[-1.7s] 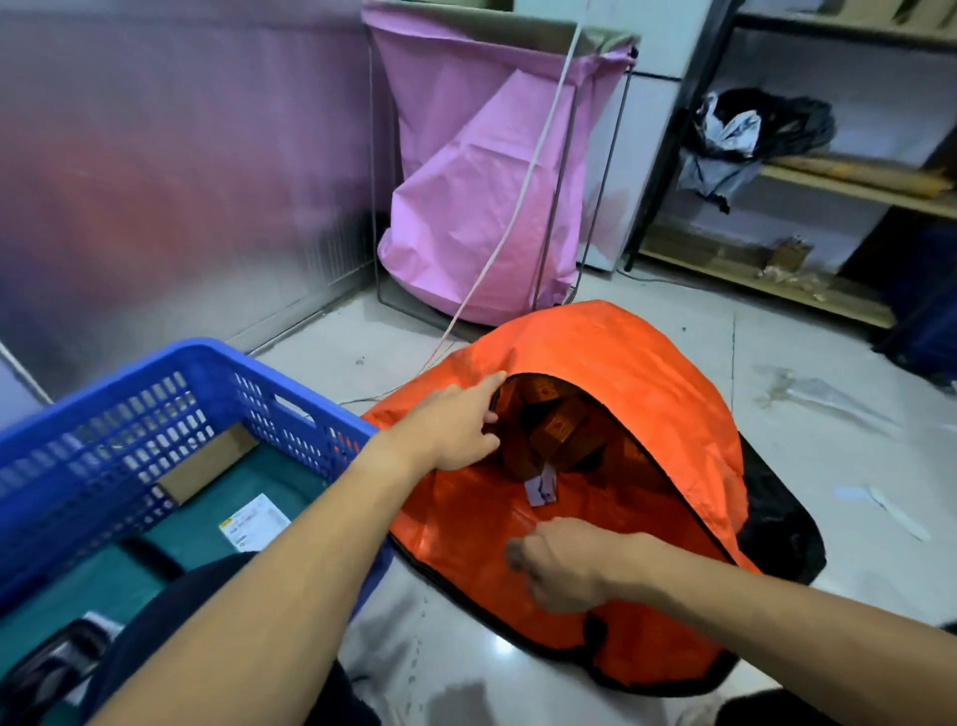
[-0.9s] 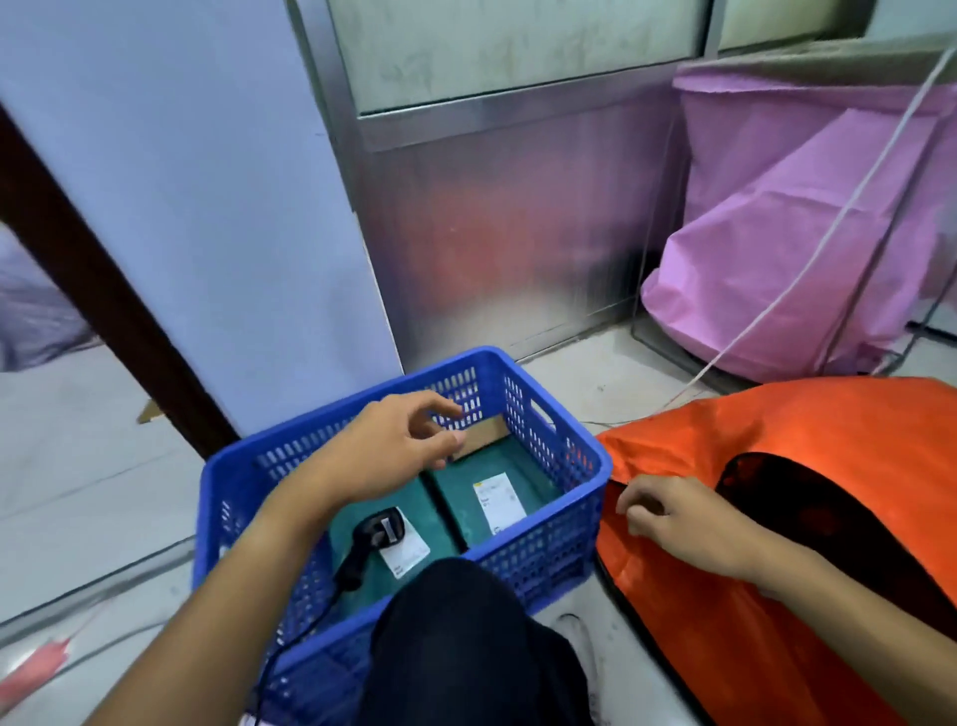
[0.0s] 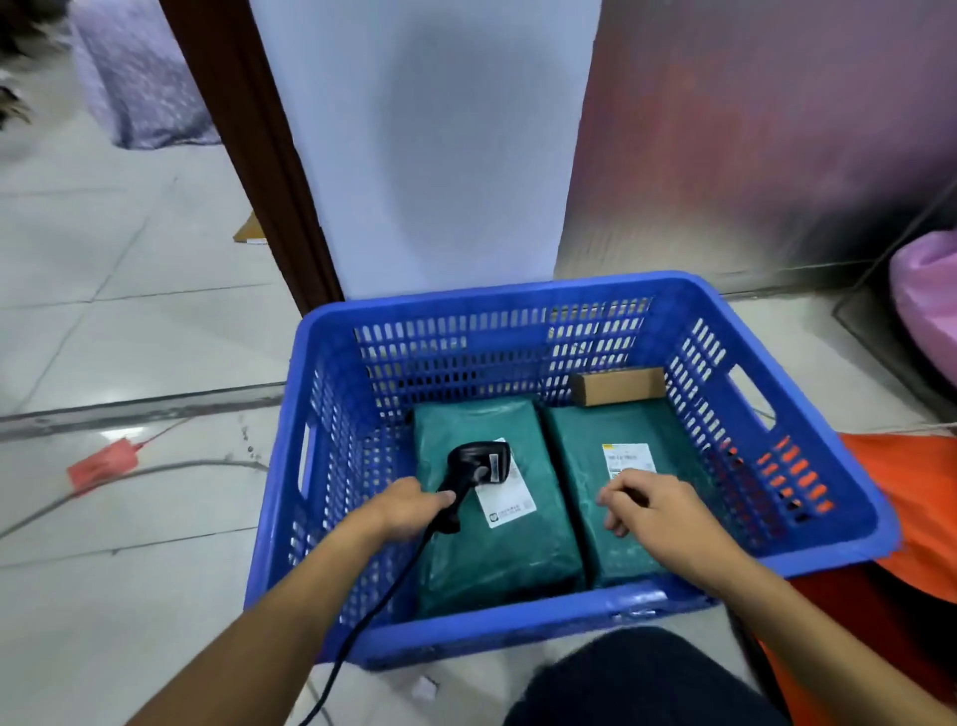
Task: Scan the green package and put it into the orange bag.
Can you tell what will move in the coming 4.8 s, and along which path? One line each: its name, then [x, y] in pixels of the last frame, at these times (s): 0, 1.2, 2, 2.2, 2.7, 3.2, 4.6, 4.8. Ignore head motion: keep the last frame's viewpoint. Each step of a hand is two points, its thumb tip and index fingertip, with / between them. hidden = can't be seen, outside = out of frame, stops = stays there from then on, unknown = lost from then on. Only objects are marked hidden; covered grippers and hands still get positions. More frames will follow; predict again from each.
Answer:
black barcode scanner: [462, 477] [448, 384] [428, 416] [423, 418] [421, 421] [421, 432] [439, 438] [433, 435]
left hand: [452, 494]/[431, 518] [457, 384]/[461, 413] [451, 430]/[440, 434] [446, 431]/[443, 435] [440, 439]/[433, 436] [437, 453]/[431, 449] [467, 429]/[457, 447] [459, 424]/[450, 438]
right hand: [611, 501]/[604, 515] [513, 475]/[519, 484] stops

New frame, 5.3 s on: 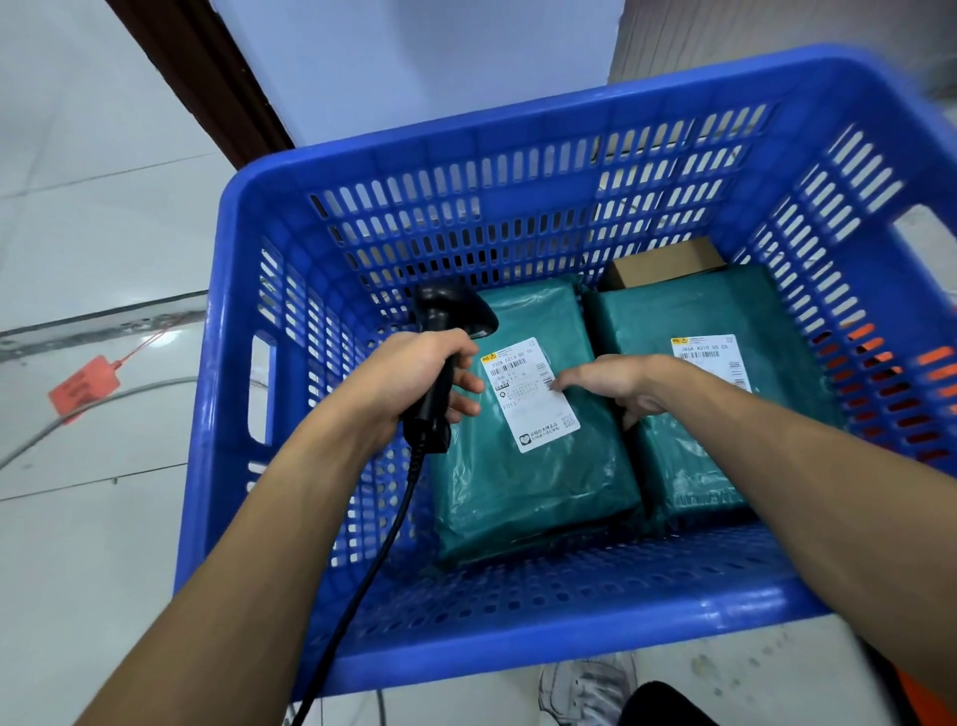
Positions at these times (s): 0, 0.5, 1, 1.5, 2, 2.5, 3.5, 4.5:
black barcode scanner: [438, 355] [438, 405] [433, 404] [414, 394] [421, 368] [447, 268] hidden outside
green plastic mailer package: [529, 418] [529, 418] [523, 417] [507, 401] [550, 371] [679, 279] hidden hidden
left hand: [477, 352]/[473, 368] [477, 398]/[461, 416] [465, 401]/[459, 419] [441, 392]/[435, 401] [455, 375]/[449, 382] [496, 281]/[488, 289] unknown
right hand: [551, 389]/[561, 401] [553, 388]/[562, 401] [541, 352]/[565, 369] [535, 322]/[577, 332] [566, 280]/[614, 303] [730, 148]/[747, 177] unknown

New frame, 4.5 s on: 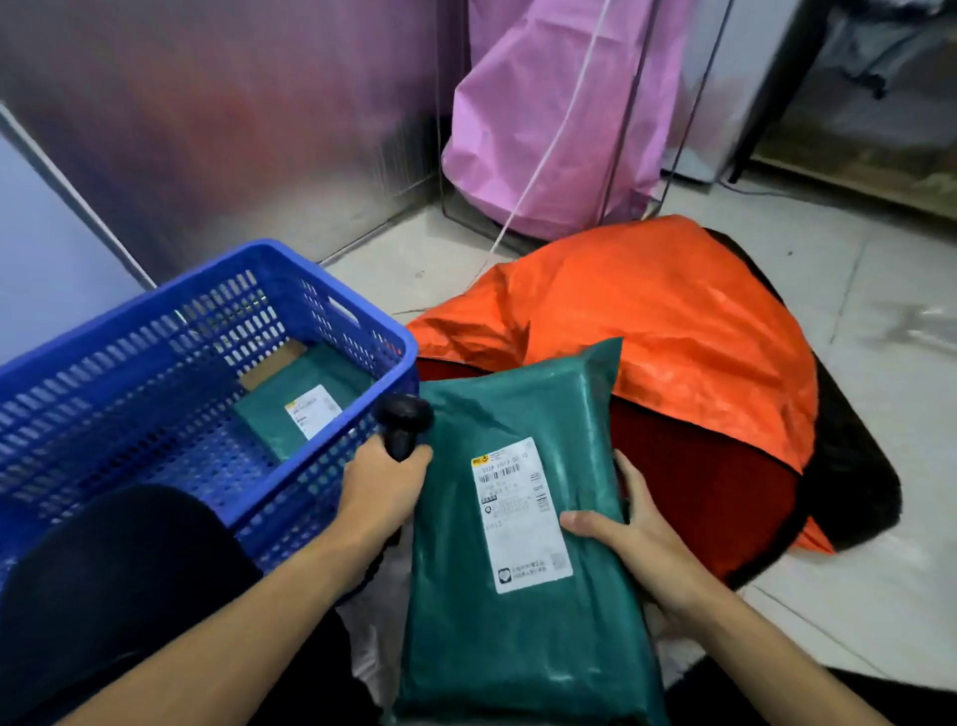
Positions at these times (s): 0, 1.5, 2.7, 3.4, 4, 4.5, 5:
black barcode scanner: [398, 449] [508, 403] [474, 366] [436, 347] [458, 352] [455, 345] [450, 341]
green plastic mailer package: [523, 542] [589, 415] [558, 434] [546, 418] [546, 418] [566, 428] [540, 409]
large orange bag: [650, 374] [650, 374] [650, 374] [613, 367] stops
left hand: [431, 446]/[419, 457] [524, 420]/[497, 424] [487, 378]/[476, 391] [455, 361]/[442, 376] [475, 363]/[454, 383] [473, 356]/[453, 377] [465, 353]/[446, 372]
right hand: [564, 525]/[604, 439] [654, 367]/[668, 393] [551, 439]/[548, 455] [624, 226]/[593, 232] [577, 392]/[566, 369] [542, 429]/[517, 454] [510, 427]/[498, 436]

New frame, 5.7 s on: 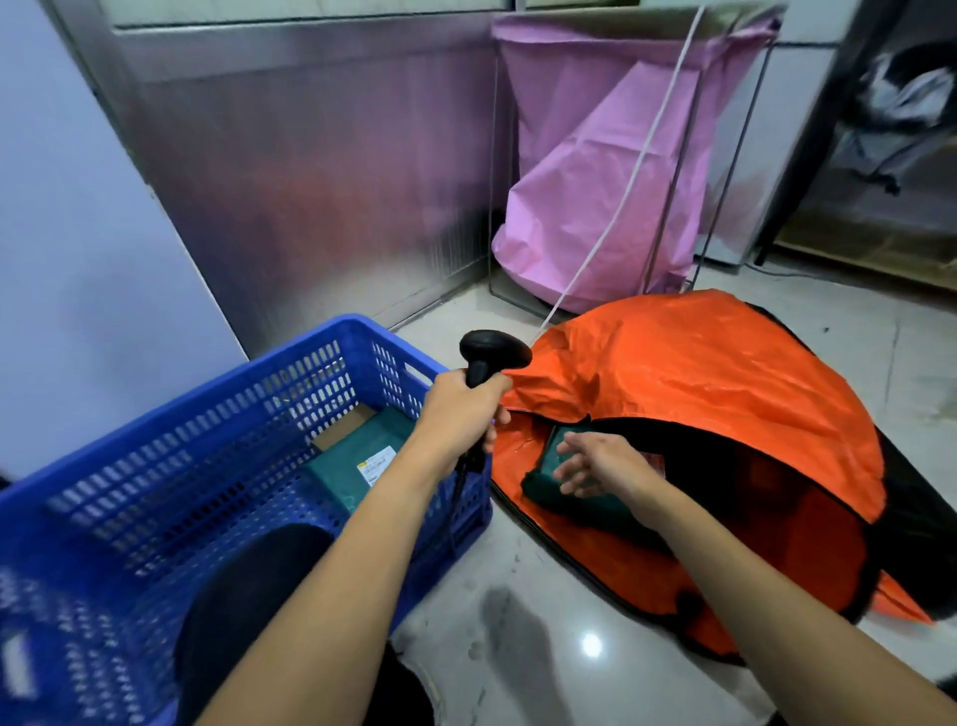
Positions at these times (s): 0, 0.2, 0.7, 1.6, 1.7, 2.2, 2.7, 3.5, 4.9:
black barcode scanner: [481, 389] [416, 357] [174, 407] [317, 486] [315, 482] [322, 478] [323, 479] [319, 487] [316, 472]
left hand: [507, 382]/[504, 400] [446, 345]/[450, 360] [206, 390]/[212, 396] [337, 475]/[333, 483] [336, 470]/[331, 479] [340, 471]/[335, 480] [344, 472]/[337, 483] [337, 468]/[344, 486] [332, 452]/[337, 472]
right hand: [567, 435]/[559, 456] [543, 423]/[541, 447] [440, 397]/[442, 414] [416, 417]/[432, 436] [416, 419]/[432, 437] [417, 416]/[433, 436] [416, 416]/[431, 435] [406, 429]/[420, 439] [433, 444]/[433, 451]

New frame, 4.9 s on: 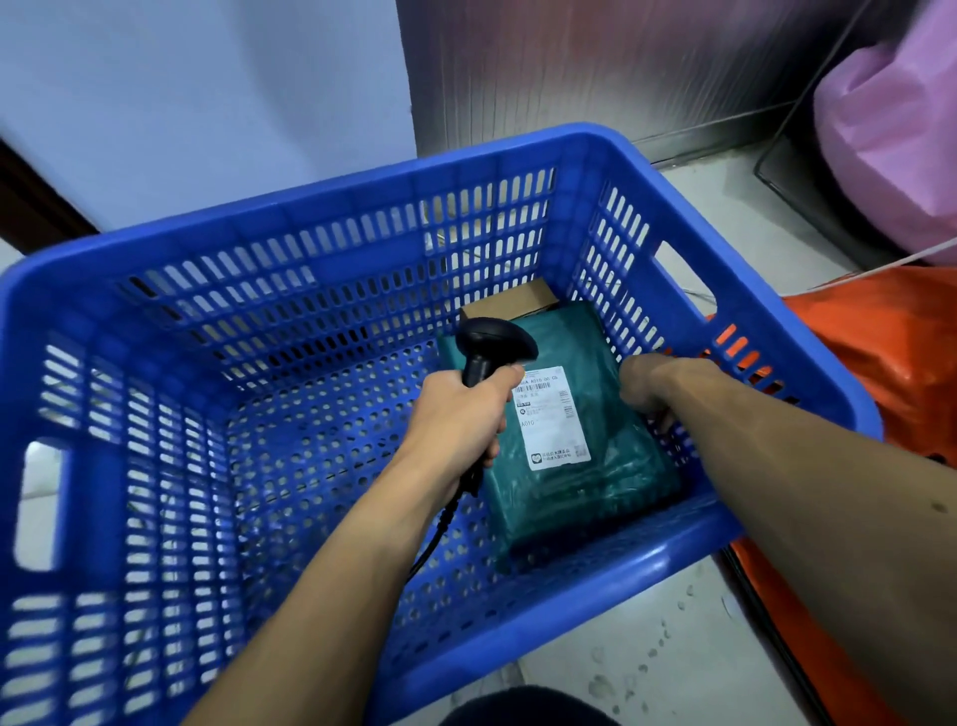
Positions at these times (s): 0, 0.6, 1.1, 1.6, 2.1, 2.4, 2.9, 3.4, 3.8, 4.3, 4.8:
black barcode scanner: [481, 386] [461, 370] [451, 370] [453, 368] [407, 366] [381, 258] hidden hidden outside outside outside
green plastic mailer package: [559, 424] [572, 404] [563, 417] [551, 414] [559, 369] [678, 229] hidden hidden outside outside outside
left hand: [517, 366]/[511, 397] [498, 346]/[496, 374] [488, 343]/[486, 376] [488, 343]/[486, 372] [437, 323]/[451, 361] [448, 210]/[463, 253] unknown
right hand: [644, 392]/[645, 406] [589, 337]/[632, 353] [540, 389]/[580, 394] [510, 453]/[586, 337] [559, 410]/[623, 267] [696, 268]/[842, 73] unknown

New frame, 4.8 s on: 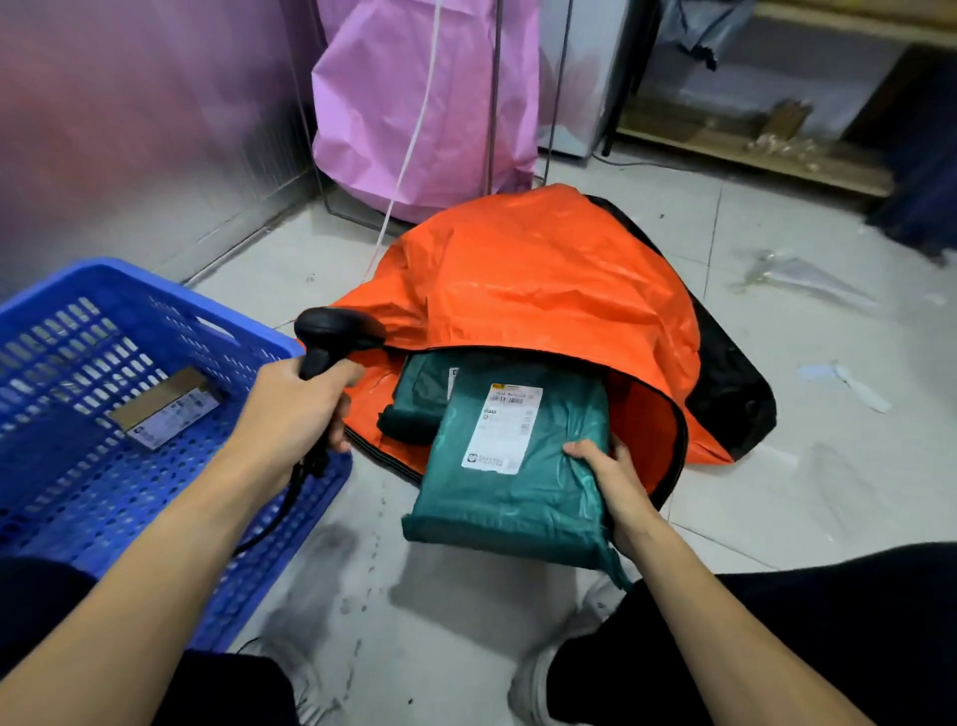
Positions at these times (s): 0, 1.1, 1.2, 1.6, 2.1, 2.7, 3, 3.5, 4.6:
black barcode scanner: [318, 377] [249, 334] [241, 334] [86, 331] outside outside outside outside outside
green plastic mailer package: [516, 452] [483, 401] [479, 417] stops
small cardboard box: [165, 407] [165, 407] [165, 407] [165, 407] [165, 407] [165, 407] [165, 407] [153, 405] [107, 368]
left hand: [360, 366]/[349, 388] [290, 312]/[289, 332] [283, 308]/[283, 328] [134, 299]/[143, 318] outside outside outside outside outside
right hand: [560, 448]/[587, 434] [488, 384]/[489, 411] [471, 391]/[488, 412] [396, 365]/[398, 378] [210, 352]/[193, 371] [67, 404]/[80, 428] [114, 415]/[149, 422] [188, 413]/[167, 371] [88, 345]/[128, 294]

